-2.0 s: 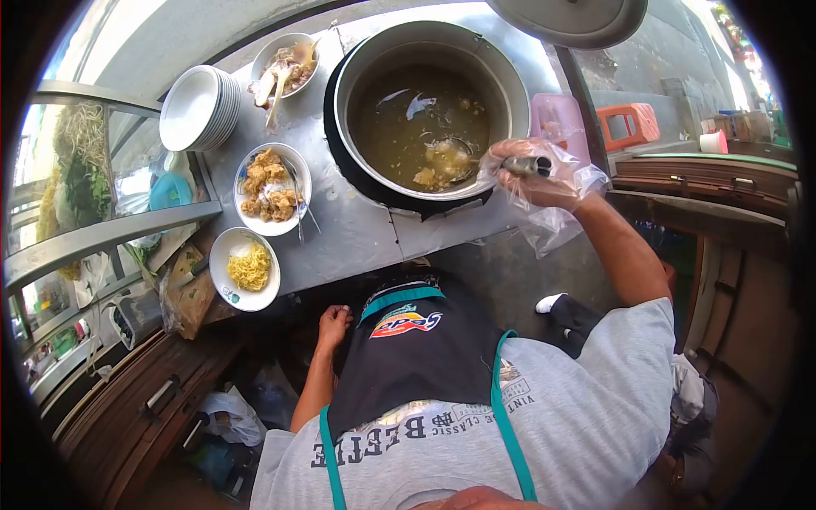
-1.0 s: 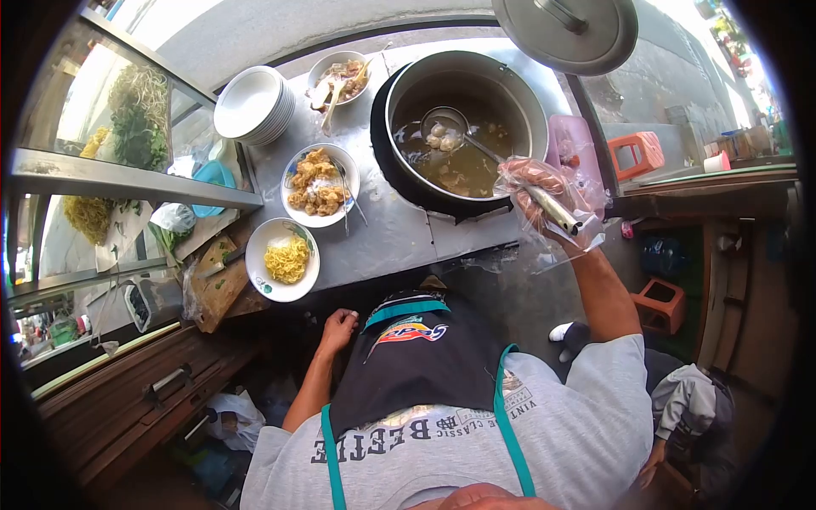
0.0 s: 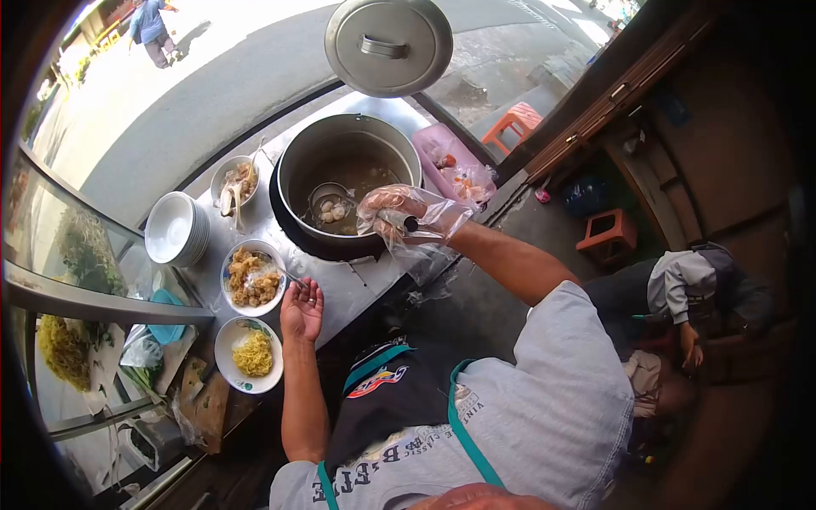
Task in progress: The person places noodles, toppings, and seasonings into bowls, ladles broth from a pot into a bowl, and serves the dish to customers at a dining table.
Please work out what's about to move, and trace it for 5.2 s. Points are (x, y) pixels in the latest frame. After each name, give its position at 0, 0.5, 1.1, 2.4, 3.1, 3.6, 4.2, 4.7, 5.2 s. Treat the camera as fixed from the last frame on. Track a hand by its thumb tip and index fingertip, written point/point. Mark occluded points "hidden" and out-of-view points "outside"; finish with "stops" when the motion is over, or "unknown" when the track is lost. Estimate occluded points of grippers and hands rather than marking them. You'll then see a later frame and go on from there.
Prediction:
long metal ladle: (363, 213) (364, 208) (375, 216) (278, 284) (277, 267) (345, 218) (342, 167) (341, 171) (310, 191)
metal spoon and fork: (286, 273) (284, 260) (286, 262) (269, 259) (276, 257) (287, 258) stops
left hand: (293, 283)/(300, 281) (294, 265)/(301, 261) (292, 262)/(300, 259) (293, 257)/(299, 254) (290, 259)/(300, 257) (307, 281)/(328, 274) (314, 379)/(314, 385) (299, 373)/(301, 380) (334, 414)/(341, 417)
right hand: (378, 225)/(373, 209) (381, 221)/(374, 208) (378, 226)/(372, 219) (339, 322)/(328, 320) (344, 311)/(330, 306) (402, 215)/(377, 218) (356, 181)/(351, 174) (362, 184)/(354, 181) (323, 197)/(325, 194)

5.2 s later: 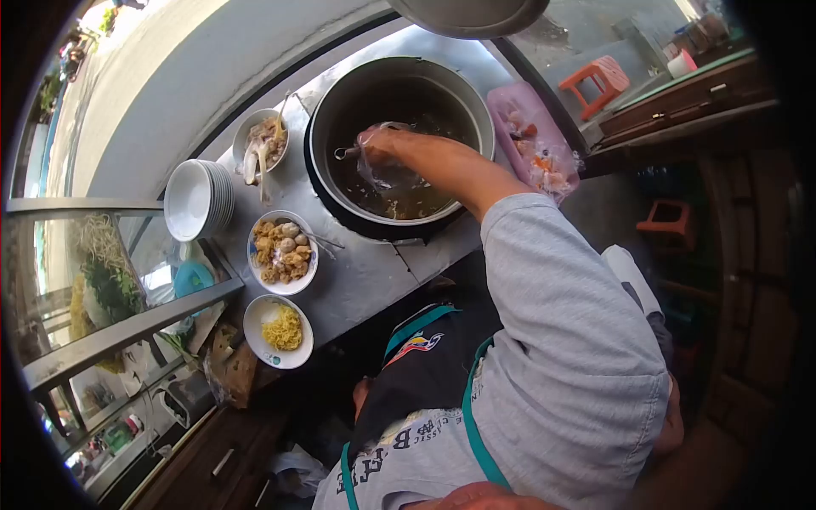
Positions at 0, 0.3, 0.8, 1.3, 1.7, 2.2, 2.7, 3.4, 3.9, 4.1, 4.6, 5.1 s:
long metal ladle: (352, 152) (386, 110) (378, 131) (423, 154) (420, 129) (387, 157) (444, 113) (423, 178) (435, 182) (441, 216) (434, 171) (450, 175)
left hand: (360, 375)/(367, 378) (381, 377)/(387, 379) (370, 376)/(374, 377) (363, 364)/(368, 365) (360, 371)/(366, 372) (372, 369)/(380, 371) (365, 369)/(370, 371) stops
right hand: (368, 161)/(371, 154) (383, 121)/(387, 123) (375, 145)/(380, 144) (407, 162)/(406, 156) (420, 141)/(420, 137) (402, 171)/(403, 168) (429, 131)/(429, 130) (414, 184)/(406, 174) (428, 182)/(415, 169) (456, 220)/(436, 212) (433, 175)/(413, 161) (450, 179)/(438, 167)

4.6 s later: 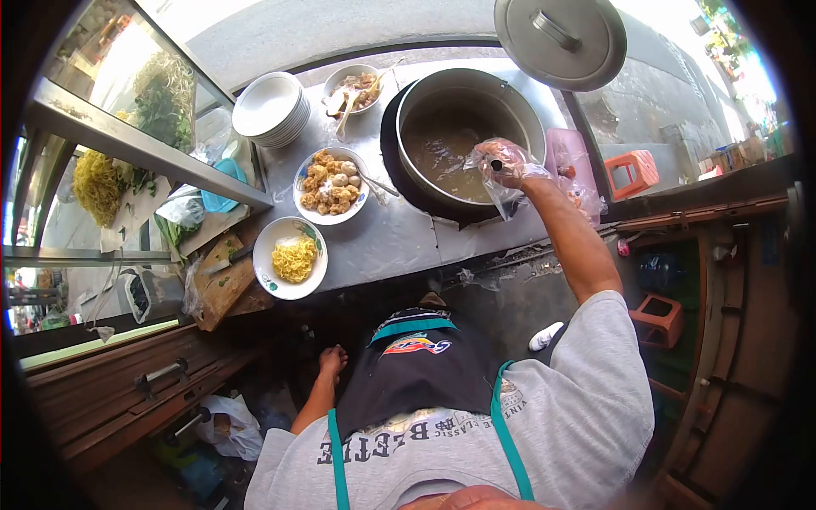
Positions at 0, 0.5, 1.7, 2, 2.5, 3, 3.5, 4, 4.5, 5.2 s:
long metal ladle: (493, 166) (505, 175) (429, 117) (376, 135) (366, 165) (411, 134) (490, 160) (501, 138) (424, 140) (401, 126)
right hand: (492, 169)/(480, 152) (504, 178)/(497, 166) (490, 70)/(470, 67) (401, 140)/(383, 117) (398, 212)/(370, 204) (449, 176)/(437, 162) (497, 182)/(492, 170) (513, 141)/(509, 133) (490, 130)/(481, 108) (448, 125)/(441, 112)

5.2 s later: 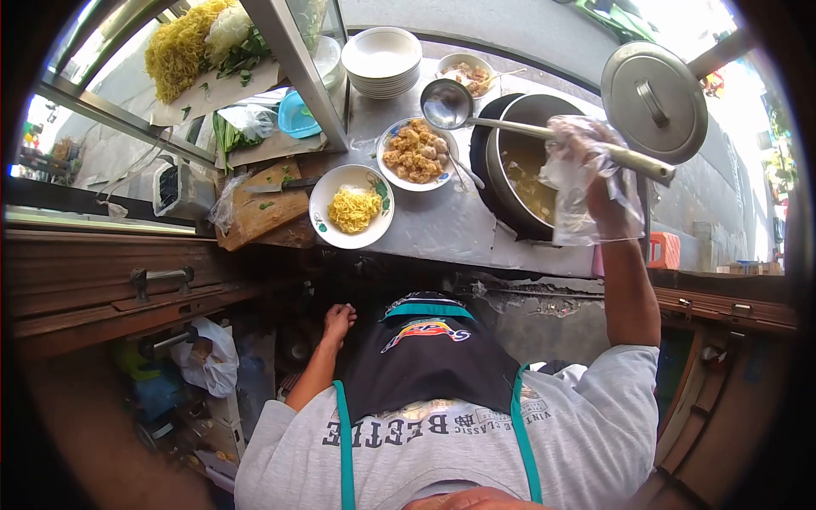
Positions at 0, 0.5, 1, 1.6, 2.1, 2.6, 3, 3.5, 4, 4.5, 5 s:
long metal ladle: (525, 129) (565, 178) (496, 117) (482, 142) (482, 142) (482, 142) (482, 142) (482, 142) (482, 142) hidden hidden
white bowl of meatballs and fried toppings: (417, 153) (417, 153) (417, 153) (417, 153) (420, 154) (421, 155) (443, 177) (500, 412) outside outside outside
metal spoon and fork: (463, 168) (463, 168) (463, 168) (463, 168) (463, 168) (463, 168) (483, 201) (509, 434) outside outside outside
left hand: (348, 303)/(351, 307) (336, 237)/(344, 244) (305, 233)/(313, 242) (337, 174)/(343, 177) (380, 131)/(385, 131) (394, 129)/(400, 129) (411, 140)/(418, 138) (500, 390)/(506, 377) outside/(483, 508) outside outside
right hand: (578, 147)/(571, 134) (573, 218)/(571, 201) (505, 170)/(493, 160) (504, 249)/(500, 239) (444, 204)/(440, 200) (442, 182)/(445, 175) (450, 221)/(460, 212) (476, 434)/(489, 435) outside outside outside

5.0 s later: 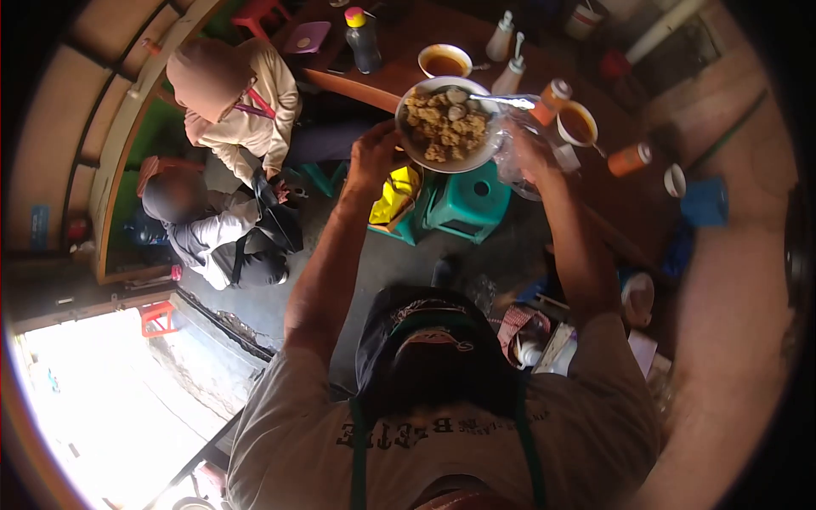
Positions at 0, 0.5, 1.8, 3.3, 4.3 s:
white bowl of meatballs and fried toppings: (449, 124) (443, 46) (433, 25) (429, 34) (429, 34)
metal spoon and fork: (504, 99) (479, 21) (450, 8) (449, 17) (449, 17)
left hand: (399, 133)/(402, 125) (404, 55)/(403, 52) (413, 31)/(413, 34) (422, 113)/(425, 109) (346, 347)/(348, 347)
right hand: (502, 120)/(502, 115) (493, 30)/(494, 41) (454, 9)/(458, 16) outside (472, 210)/(480, 196)

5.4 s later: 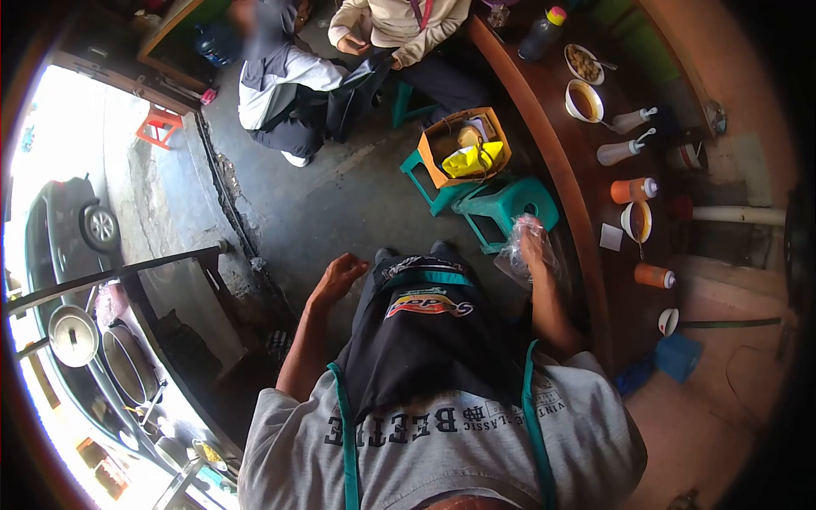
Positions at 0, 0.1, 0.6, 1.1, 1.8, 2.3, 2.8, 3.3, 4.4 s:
left hand: (365, 266)/(363, 266) (365, 266)/(363, 266) (364, 270)/(363, 268) (368, 271)/(365, 269) (369, 268)/(366, 267) (365, 277)/(361, 276) (359, 274)/(355, 277) (353, 287)/(350, 289) (345, 307)/(345, 296)
right hand: (523, 226)/(528, 219) (523, 228)/(529, 222) (514, 234)/(518, 223) (512, 229)/(509, 222) (510, 223)/(510, 216) (502, 219)/(507, 211) (505, 222)/(506, 217) (505, 231)/(502, 224) (501, 242)/(501, 239)

